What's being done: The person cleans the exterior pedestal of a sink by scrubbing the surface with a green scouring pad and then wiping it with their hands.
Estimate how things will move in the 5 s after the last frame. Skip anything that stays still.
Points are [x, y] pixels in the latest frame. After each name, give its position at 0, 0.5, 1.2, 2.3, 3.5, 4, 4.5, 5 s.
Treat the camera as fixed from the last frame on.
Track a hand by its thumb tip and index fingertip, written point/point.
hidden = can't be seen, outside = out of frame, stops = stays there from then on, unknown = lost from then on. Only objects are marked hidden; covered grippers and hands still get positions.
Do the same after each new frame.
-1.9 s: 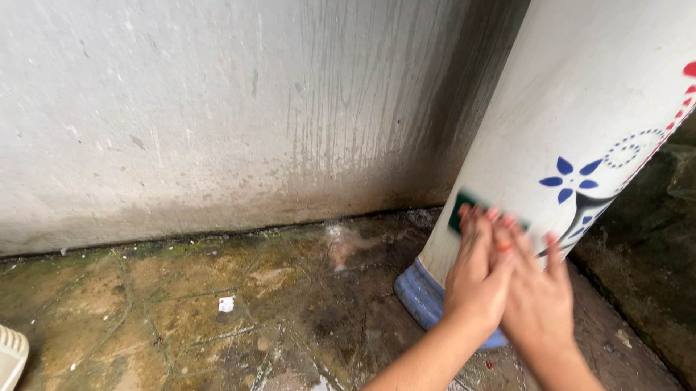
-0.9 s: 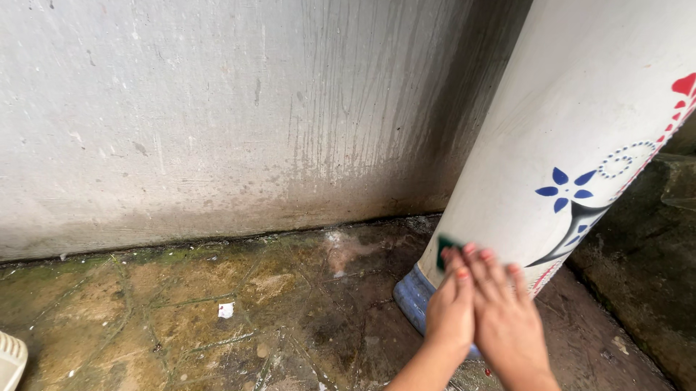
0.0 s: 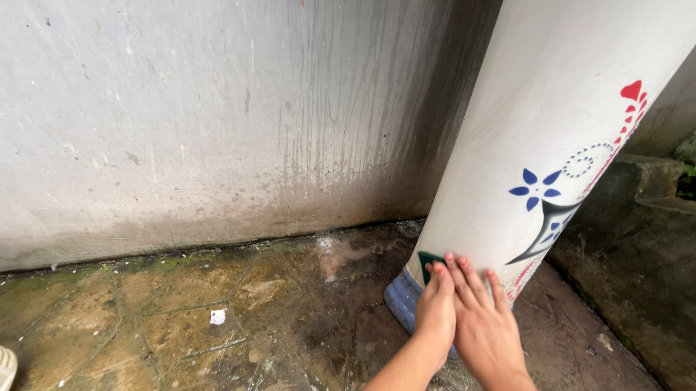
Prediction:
green scouring pad: [439, 272] [441, 266] [441, 255] [462, 229] [535, 250] [543, 195] [569, 149] [537, 201]
left hand: [442, 265]/[447, 264] [443, 270]/[450, 265] [449, 272]/[442, 257] [469, 222]/[490, 229] [536, 304]/[518, 250] [511, 245]/[515, 197] [541, 197]/[543, 149] [522, 250]/[513, 202]
right hand: [458, 302]/[438, 259] [454, 299]/[437, 258] [471, 298]/[443, 260] [477, 242]/[479, 211] [516, 268]/[536, 248] [520, 214]/[534, 195] [554, 174]/[573, 150] [520, 228]/[530, 201]

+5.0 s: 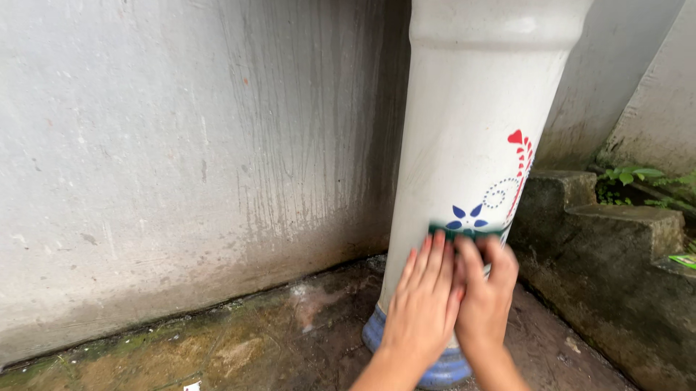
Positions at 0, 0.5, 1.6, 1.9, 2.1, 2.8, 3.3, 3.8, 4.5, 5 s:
green scouring pad: [465, 240] [470, 239] [521, 75] [506, 189] [510, 148] [502, 149] [507, 154] [534, 78] [541, 107] [507, 149]
left hand: [461, 286]/[447, 244] [459, 289]/[450, 243] [491, 131]/[498, 83] [485, 227]/[491, 187] [489, 198]/[491, 151] [477, 192]/[480, 149] [472, 196]/[487, 151] [493, 141]/[509, 83] [492, 165]/[524, 111] [471, 209]/[489, 160]
right hand: [458, 265]/[461, 241] [459, 267]/[463, 242] [513, 113]/[527, 62] [496, 220]/[508, 186] [494, 187]/[518, 143] [471, 189]/[508, 140] [470, 193]/[515, 142] [495, 133]/[540, 69] [492, 162]/[552, 98] [470, 206]/[518, 149]

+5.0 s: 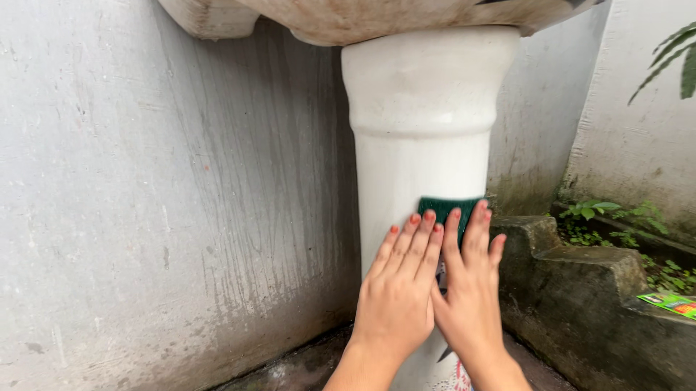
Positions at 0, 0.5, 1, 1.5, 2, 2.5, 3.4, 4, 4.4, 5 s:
green scouring pad: [450, 217] [447, 300] [457, 295] [451, 255] [429, 286] [438, 350] [443, 310] [432, 384] [395, 335] [395, 262]
left hand: [426, 276]/[435, 231] [422, 345]/[429, 304] [422, 343]/[438, 301] [420, 302]/[430, 257] [407, 335]/[406, 289] [414, 390]/[418, 347] [416, 363]/[420, 317] outside/[408, 378] outside/[375, 345] [387, 319]/[374, 267]
right hand: [428, 270]/[460, 216] [416, 333]/[452, 289] [415, 329]/[460, 291] [414, 294]/[453, 246] [407, 328]/[428, 280] [419, 383]/[440, 339] [408, 343]/[447, 306] outside/[422, 370] [400, 380]/[382, 335] [394, 306]/[384, 260]

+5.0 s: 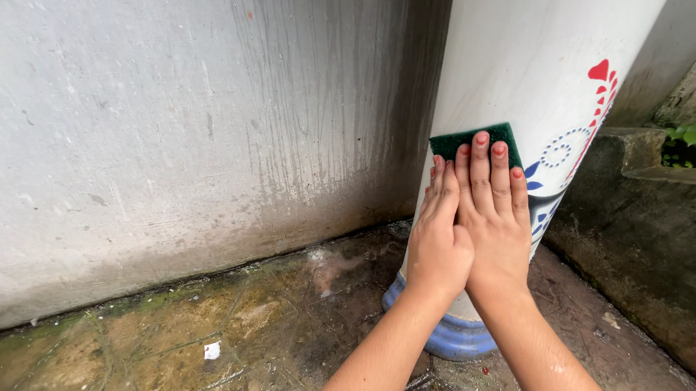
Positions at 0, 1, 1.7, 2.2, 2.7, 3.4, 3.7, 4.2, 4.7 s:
green scouring pad: [474, 152] [417, 273] [405, 267] [402, 278] [399, 287] [437, 313] [403, 296] [398, 299] hidden
left hand: [452, 218]/[448, 155] [434, 294]/[432, 283] [428, 292]/[403, 274] [447, 250]/[408, 220] [469, 264]/[414, 224] [413, 237]/[418, 237] [391, 221]/[415, 226] [394, 218]/[418, 226] [398, 214]/[419, 229]
right hand: [460, 207]/[461, 149] [437, 332]/[424, 300] [424, 308]/[399, 273] [439, 321]/[428, 294] [433, 314]/[420, 291] [451, 350]/[418, 310] [416, 309]/[405, 278] [410, 314]/[406, 281] [401, 311]/[400, 282]

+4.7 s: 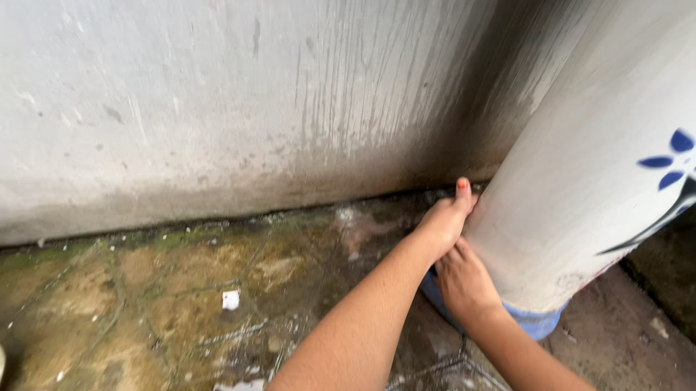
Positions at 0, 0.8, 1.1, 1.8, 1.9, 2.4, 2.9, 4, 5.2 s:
green scouring pad: hidden hidden [475, 275] [452, 270] [449, 270] [435, 267] [434, 275] [447, 298] hidden
left hand: [465, 178]/[477, 199] [467, 159]/[478, 196] [467, 162]/[478, 198] [473, 162]/[468, 197] [475, 165]/[471, 197] [472, 165]/[478, 197] [479, 170]/[467, 201] [487, 177]/[481, 200] [497, 181]/[489, 197]
right hand: [440, 287]/[441, 255] [450, 283]/[451, 249] [473, 311]/[455, 263] [443, 276]/[443, 249] [455, 283]/[448, 250] [447, 280]/[438, 243] [448, 290]/[440, 259] [456, 317]/[428, 281] [409, 269]/[403, 237]

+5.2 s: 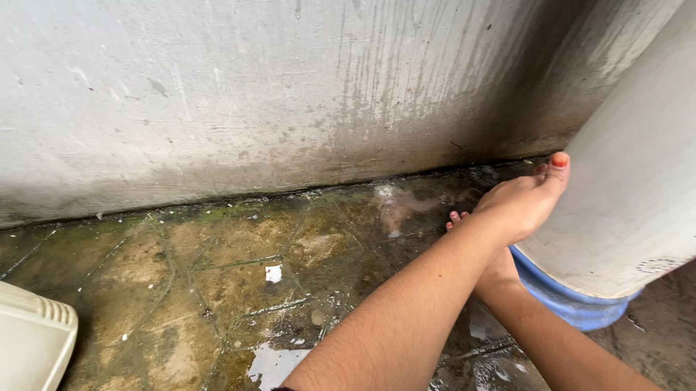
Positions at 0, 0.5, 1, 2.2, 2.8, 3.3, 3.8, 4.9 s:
green scouring pad: hidden hidden hidden [507, 303] hidden hidden hidden [498, 246]
left hand: [563, 156]/[546, 176] [564, 157]/[543, 170] [566, 159]/[541, 174] [571, 169]/[539, 177] [568, 165]/[530, 166] [565, 166]/[536, 173] [573, 176]/[533, 167] [493, 286]/[490, 264]
right hand: [450, 254]/[443, 221] [459, 269]/[449, 242] [476, 283]/[459, 265] [520, 332]/[494, 309] [497, 295]/[469, 265] [501, 289]/[480, 268] [482, 278]/[464, 260] [510, 291]/[489, 266]

